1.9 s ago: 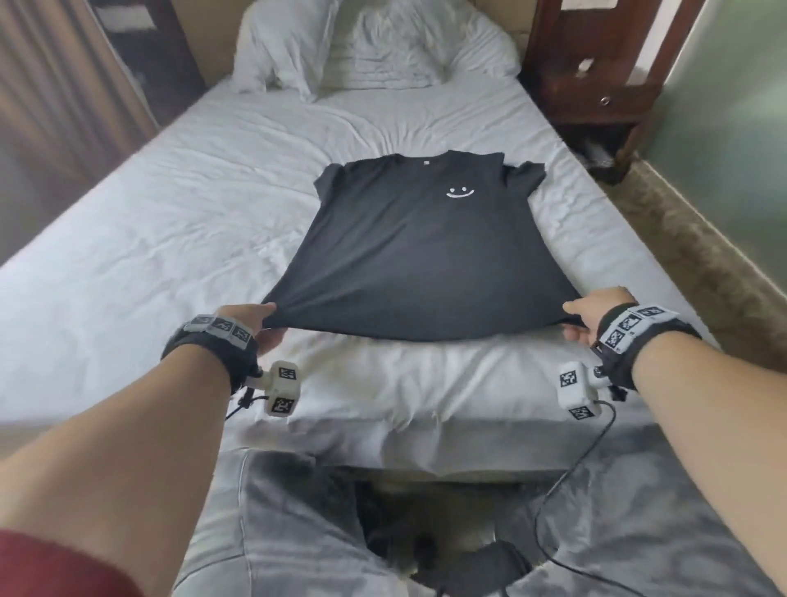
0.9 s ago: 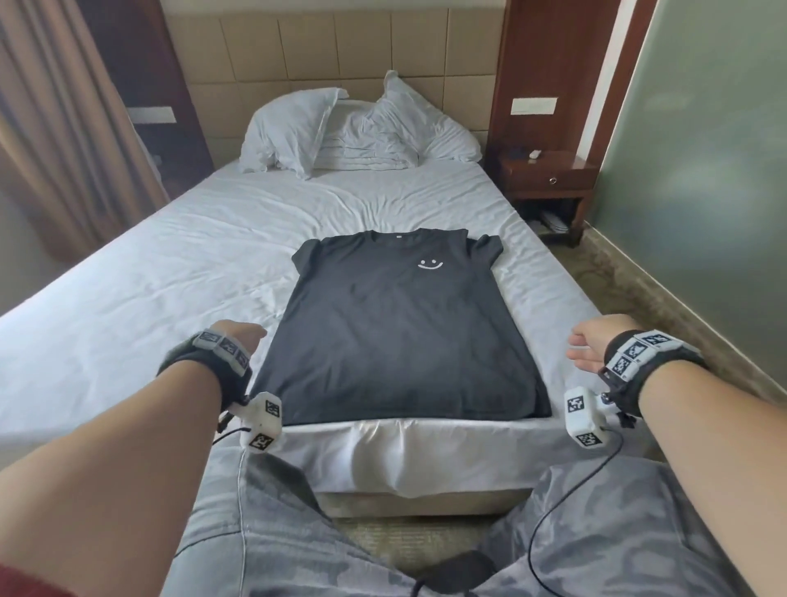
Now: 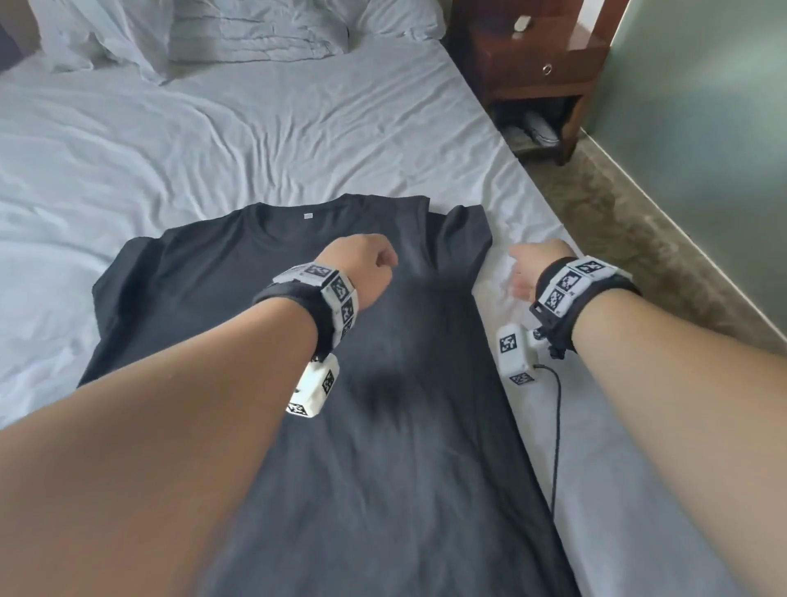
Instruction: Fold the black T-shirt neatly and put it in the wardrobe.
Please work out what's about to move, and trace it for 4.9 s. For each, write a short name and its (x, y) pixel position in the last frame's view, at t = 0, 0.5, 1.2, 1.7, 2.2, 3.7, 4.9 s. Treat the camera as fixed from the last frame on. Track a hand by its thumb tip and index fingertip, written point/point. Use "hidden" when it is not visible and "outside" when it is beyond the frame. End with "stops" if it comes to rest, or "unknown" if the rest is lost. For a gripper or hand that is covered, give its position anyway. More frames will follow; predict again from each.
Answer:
black T-shirt with smiley print: (350, 394) (376, 400) (345, 402) (360, 412) (357, 417) (248, 379) (276, 385)
left hand: (376, 269)/(390, 267) (440, 252)/(418, 226) (406, 216)/(408, 253) (396, 268)/(391, 276) (391, 281)/(393, 284) (130, 280)/(134, 292) (86, 300)/(85, 325)
right hand: (513, 254)/(514, 267) (490, 232)/(498, 233) (414, 244)/(418, 219) (416, 278)/(428, 251) (423, 282)/(431, 252) (142, 299)/(158, 256) (102, 338)/(146, 273)

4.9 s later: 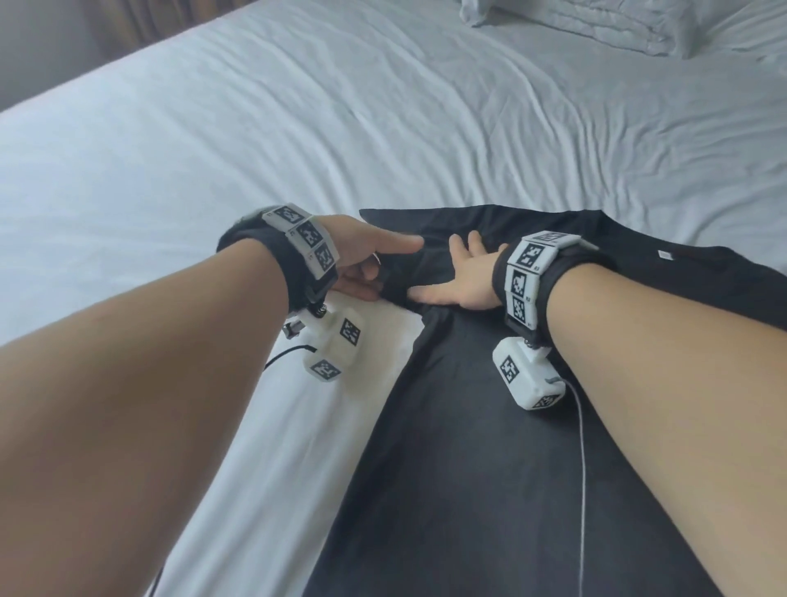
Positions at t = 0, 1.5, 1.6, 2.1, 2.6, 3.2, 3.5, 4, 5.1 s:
black T-shirt with smiley print: (541, 437) (553, 457) stops
left hand: (421, 246)/(391, 266) (486, 302)/(448, 309) (472, 310)/(440, 310) (440, 302)/(422, 292) (442, 286)/(431, 291) (497, 306)/(505, 327) (608, 457)/(505, 420) outside outside/(271, 538)
right hand: (409, 292)/(457, 235) (476, 345)/(515, 263) (476, 346)/(515, 267) (481, 314)/(499, 281) (484, 347)/(503, 274) outside unknown

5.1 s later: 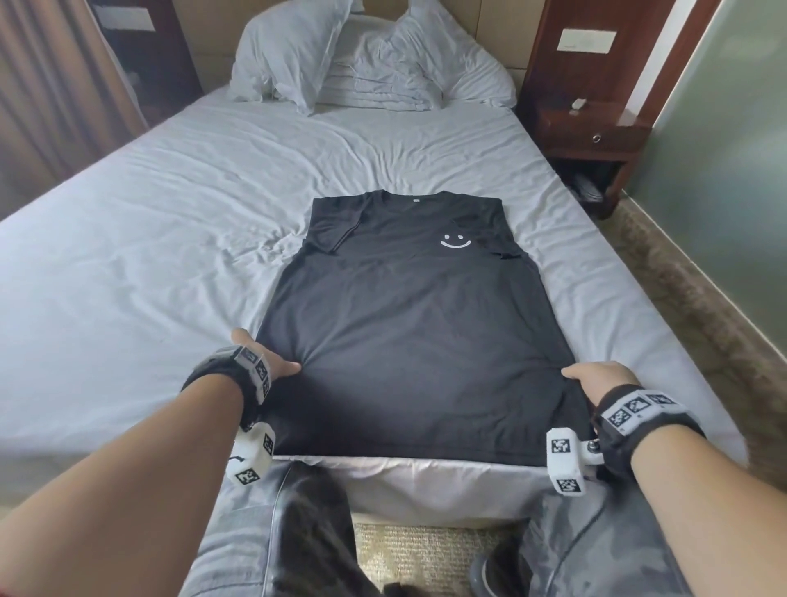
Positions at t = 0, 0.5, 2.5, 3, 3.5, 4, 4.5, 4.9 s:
black T-shirt with smiley print: (412, 314) (414, 316) (391, 369) (404, 327) (405, 300) (405, 283) stops
left hand: (303, 369)/(240, 346) (299, 362)/(251, 371) (98, 330)/(102, 335) (228, 256)/(239, 254) (267, 218)/(268, 219) (293, 206)/(299, 216) (307, 276)/(300, 273) (307, 348)/(297, 304)
right hand: (559, 372)/(574, 383) (556, 401)/(574, 409) (681, 314)/(653, 312) (590, 271)/(576, 267) (537, 231)/(531, 233) (516, 222)/(515, 229) (508, 288)/(501, 286) (520, 361)/(513, 317)

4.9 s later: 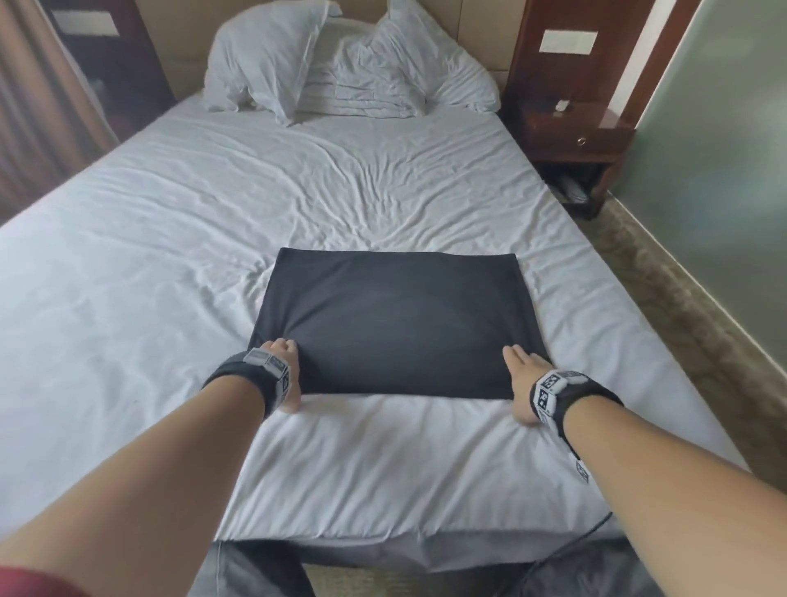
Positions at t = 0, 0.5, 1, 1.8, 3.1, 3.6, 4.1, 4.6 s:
black T-shirt with smiley print: (400, 322) (399, 317) (399, 311) (434, 359) (418, 401) (410, 364) (410, 354) (410, 354)
left hand: (299, 396)/(286, 346) (297, 361)/(289, 357) (267, 364)/(291, 349) (117, 166)/(123, 150) (245, 269)/(244, 270) (279, 267)/(279, 270) (266, 248)/(271, 253) (399, 299)/(389, 296)
right hand: (525, 401)/(514, 350) (520, 374)/(511, 357) (529, 352)/(512, 346) (752, 207)/(733, 236) (600, 271)/(596, 278) (536, 265)/(533, 265) (539, 304)/(551, 301) (555, 371)/(559, 385)

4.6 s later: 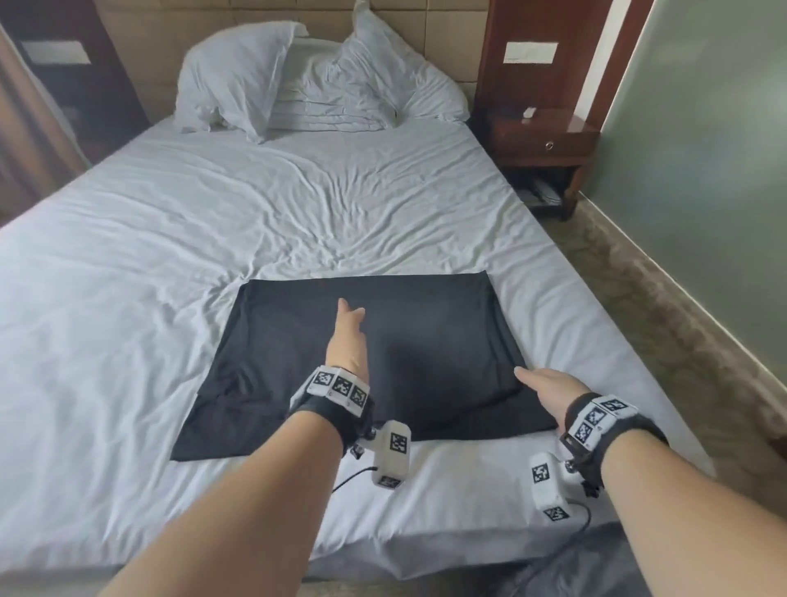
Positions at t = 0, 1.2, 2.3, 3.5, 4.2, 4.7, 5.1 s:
black T-shirt with smiley print: (375, 357) (376, 363) (288, 354) (276, 372) (303, 372) (300, 377) (301, 364)
left hand: (353, 304)/(347, 303) (373, 402)/(385, 360) (244, 285)/(264, 316) (199, 359)/(197, 387) (261, 279)/(262, 281) (249, 279)/(246, 288) (273, 278)/(260, 286)
right hand: (514, 367)/(522, 382) (502, 369)/(513, 384) (281, 287)/(293, 287) (332, 369)/(329, 376) (355, 275)/(355, 265) (360, 283)/(365, 283) (359, 266)/(365, 267)

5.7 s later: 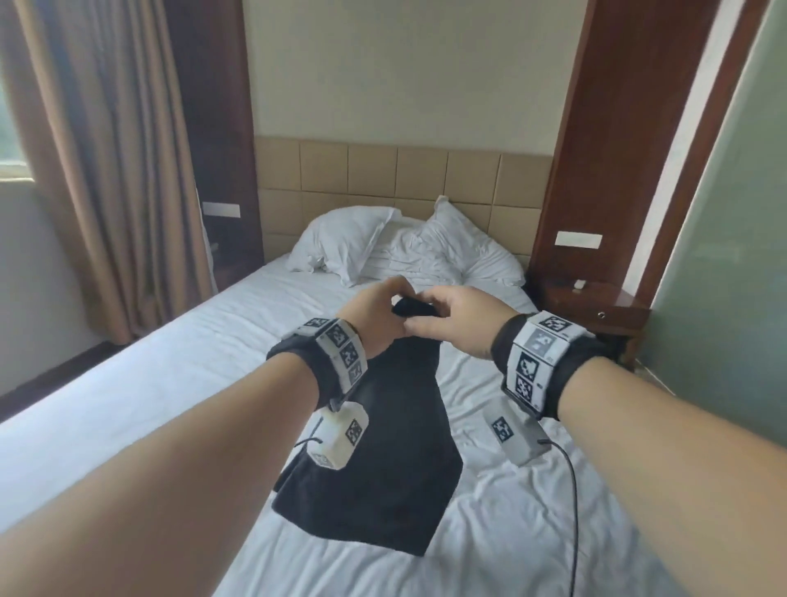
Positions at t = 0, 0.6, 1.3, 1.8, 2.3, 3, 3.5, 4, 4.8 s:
black T-shirt with smiley print: (387, 437) (489, 500) (518, 414) (540, 453) (518, 558) (479, 546) (477, 530) (575, 357) hidden
left hand: (410, 325)/(410, 308) (546, 267)/(493, 308) (447, 409)/(438, 383) (396, 391)/(388, 398) (396, 407)/(389, 413) (403, 455)/(387, 464) (395, 463)/(389, 459) (485, 337)/(480, 331) outside
right hand: (400, 330)/(403, 314) (486, 307)/(522, 301) (593, 263)/(601, 271) (665, 360)/(677, 373) (665, 464)/(670, 471) (551, 476)/(558, 485) (550, 472)/(558, 486) (689, 372)/(691, 384) unknown

